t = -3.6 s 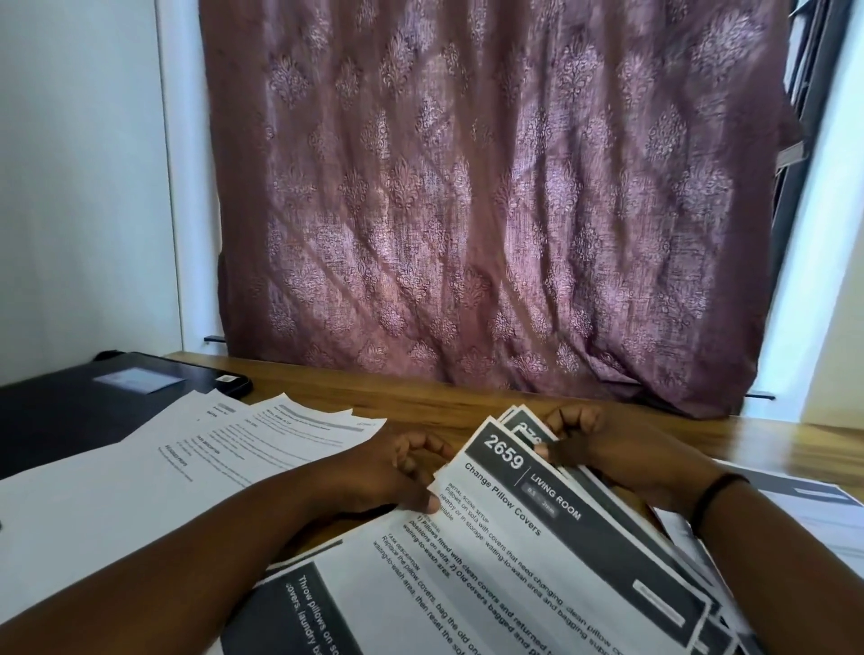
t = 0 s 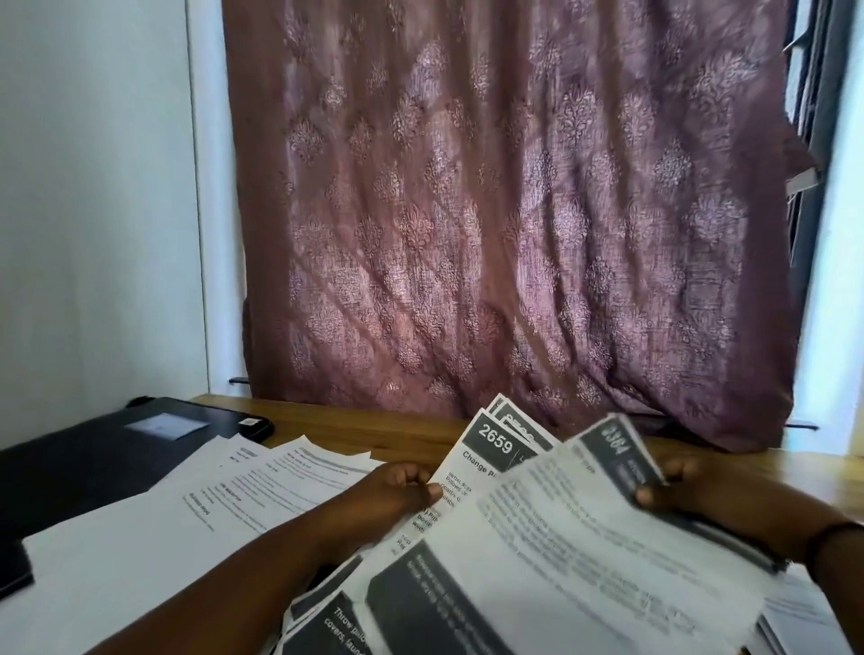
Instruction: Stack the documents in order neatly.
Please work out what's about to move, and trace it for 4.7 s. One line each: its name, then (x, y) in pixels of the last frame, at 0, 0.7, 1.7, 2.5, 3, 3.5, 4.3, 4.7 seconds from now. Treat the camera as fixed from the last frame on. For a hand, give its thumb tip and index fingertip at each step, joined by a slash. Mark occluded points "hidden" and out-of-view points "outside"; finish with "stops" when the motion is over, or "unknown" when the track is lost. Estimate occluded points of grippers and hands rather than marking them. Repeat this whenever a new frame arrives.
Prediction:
stack of dark-banded task sheets (2384, 2659, 2937): (473, 560) (488, 553) (513, 569) (503, 584) (502, 591) (491, 499) (552, 376) (536, 415)
left hand: (438, 495)/(440, 500) (450, 522)/(457, 486) (451, 533)/(463, 477) (446, 538)/(452, 515) (454, 544)/(460, 510) (430, 465)/(415, 425) (483, 366)/(482, 345) (459, 390)/(458, 370)
right hand: (624, 501)/(625, 499) (564, 455)/(561, 455) (586, 496)/(602, 499) (544, 494)/(564, 537) (549, 498)/(543, 506) (594, 410)/(576, 443) (652, 357)/(645, 331) (600, 384)/(599, 360)

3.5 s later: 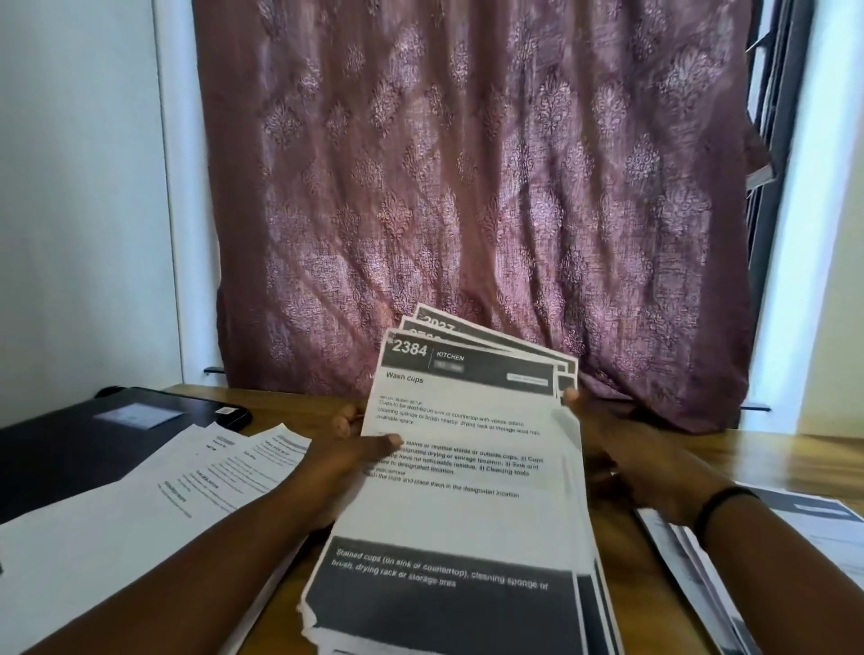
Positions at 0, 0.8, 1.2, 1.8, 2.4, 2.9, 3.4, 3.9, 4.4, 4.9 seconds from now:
stack of dark-banded task sheets (2384, 2659, 2937): (466, 479) (516, 363) (502, 401) (508, 427) (498, 372) (497, 389) (495, 469) (505, 476) (499, 469) (496, 473)
left hand: (408, 448)/(393, 410) (458, 351)/(456, 330) (435, 374)/(435, 355) (430, 403)/(443, 400) (449, 390)/(448, 390) (453, 432)/(452, 421) (460, 478)/(450, 449) (456, 487)/(466, 471) (467, 498)/(457, 478) (476, 504)/(439, 478)
right hand: (564, 393)/(547, 425) (615, 340)/(609, 315) (569, 367)/(569, 345) (556, 383)/(549, 373) (533, 399)/(534, 388) (518, 458)/(518, 438) (557, 468)/(552, 456) (570, 483)/(562, 470) (570, 475)/(562, 458) (574, 499)/(564, 492)

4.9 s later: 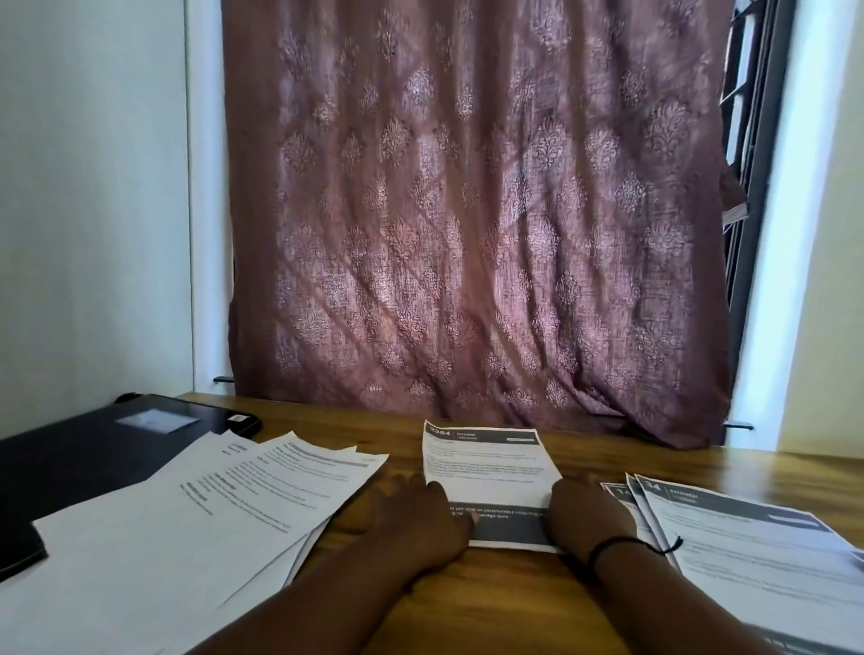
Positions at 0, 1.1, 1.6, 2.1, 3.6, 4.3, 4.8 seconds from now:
stack of dark-banded task sheets (2384, 2659, 2937): (493, 483) (462, 457) stops
stack of dark-banded task sheets (34, 1426, 1670): (743, 560) (799, 617) (837, 629) (780, 502) (485, 535) (482, 520) (498, 534)
left hand: (474, 508)/(440, 485) (624, 530)/(584, 508) (748, 567)/(693, 542) (658, 463)/(659, 439) (472, 513)/(482, 499) (462, 490)/(469, 432) (469, 513)/(472, 499)
right hand: (565, 506)/(556, 500) (819, 573)/(841, 569) (820, 581)/(822, 578) (820, 462)/(834, 445) (504, 458)/(510, 457) (518, 471)/(528, 463) (527, 468)/(543, 463)

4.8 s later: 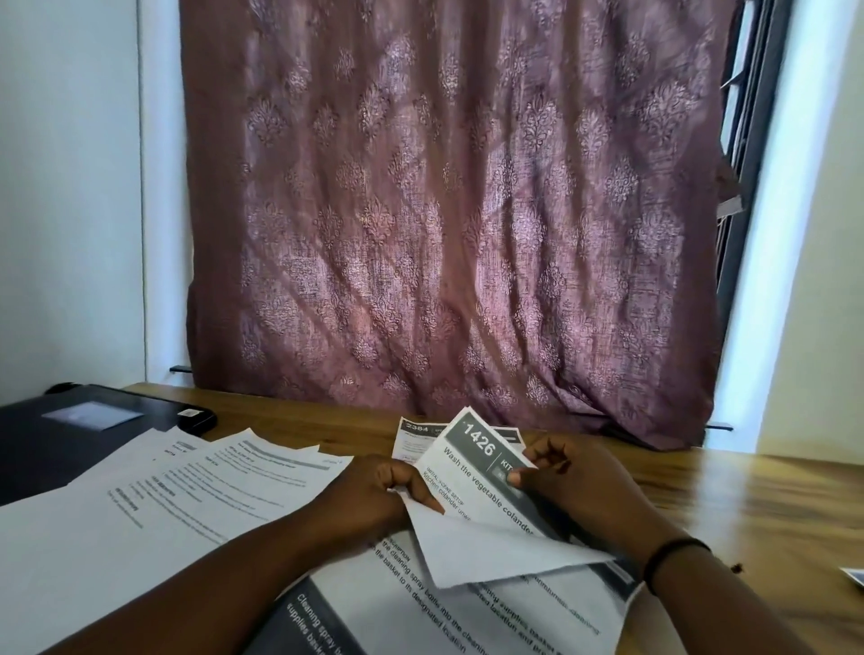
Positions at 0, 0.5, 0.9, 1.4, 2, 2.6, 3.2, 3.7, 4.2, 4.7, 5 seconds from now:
stack of dark-banded task sheets (34, 1426, 1670): (466, 560) (463, 554) (449, 549) (451, 556) stops
left hand: (435, 530)/(441, 513) (426, 526)/(427, 515) (413, 496)/(413, 494) (424, 496)/(443, 490) (425, 491)/(437, 488) (417, 491)/(430, 491) (420, 500)/(429, 491) (415, 503)/(433, 491) (405, 495)/(421, 487) (415, 498)/(427, 491) (412, 496)/(422, 489)
right hand: (503, 478)/(521, 472) (517, 449)/(528, 440) (505, 487)/(532, 493) (526, 450)/(534, 436) (519, 466)/(537, 453) (516, 487)/(524, 472) (513, 466)/(530, 449) (518, 457)/(528, 470) (513, 471)/(511, 467) (516, 464)/(525, 478) (553, 446)/(557, 443)

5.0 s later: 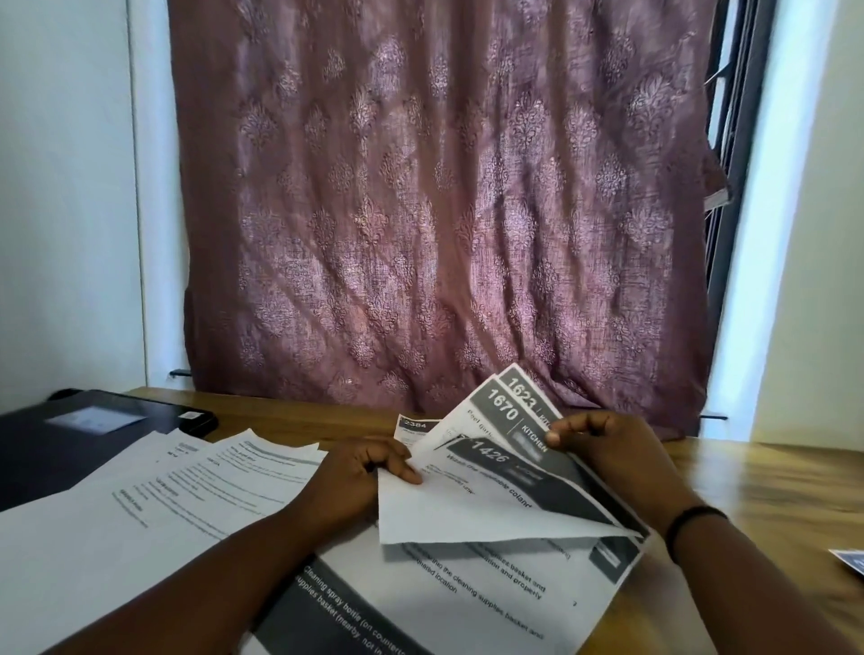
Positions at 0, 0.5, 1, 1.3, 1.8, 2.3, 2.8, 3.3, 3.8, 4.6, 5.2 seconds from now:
stack of dark-banded task sheets (34, 1426, 1670): (452, 547) (454, 550) (455, 553) (456, 554) (472, 549) (445, 451) (419, 388) (422, 410) (450, 368) (451, 407) (604, 578)

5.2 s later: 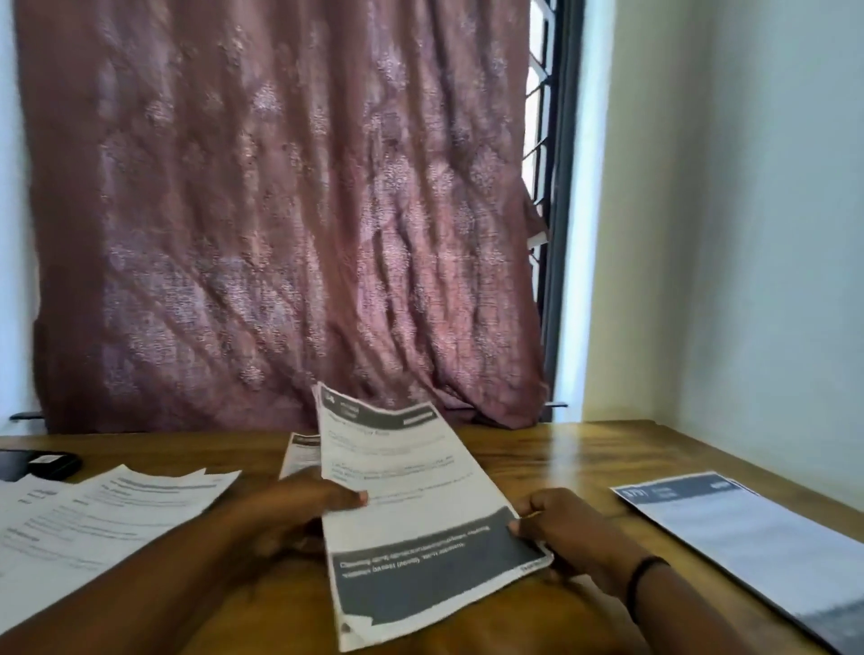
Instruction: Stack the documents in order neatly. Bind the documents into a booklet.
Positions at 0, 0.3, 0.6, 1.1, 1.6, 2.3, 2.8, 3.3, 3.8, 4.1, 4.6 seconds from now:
stack of dark-banded task sheets (34, 1426, 1670): (419, 506) (581, 551) (605, 542) (378, 532) stops
stack of plain white text pages: (74, 533) (74, 533) (74, 533) (74, 533) outside outside outside (103, 467) (142, 396) (145, 421) (170, 408)
left hand: (369, 503)/(376, 485) (511, 549)/(512, 508) (530, 525)/(504, 460) (346, 510)/(325, 504) outside outside outside (124, 363)/(131, 353) (98, 268)/(160, 283) (153, 393)/(185, 373) (194, 414)/(207, 407)
right hand: (513, 527)/(513, 532) (659, 539)/(648, 538) (677, 543)/(671, 538) (447, 516)/(458, 497) (116, 559)/(122, 546) (77, 564)/(75, 555) (186, 465)/(192, 453) (252, 409)/(266, 389) (279, 364)/(282, 333) (291, 376)/(299, 359) (263, 418)/(271, 401)

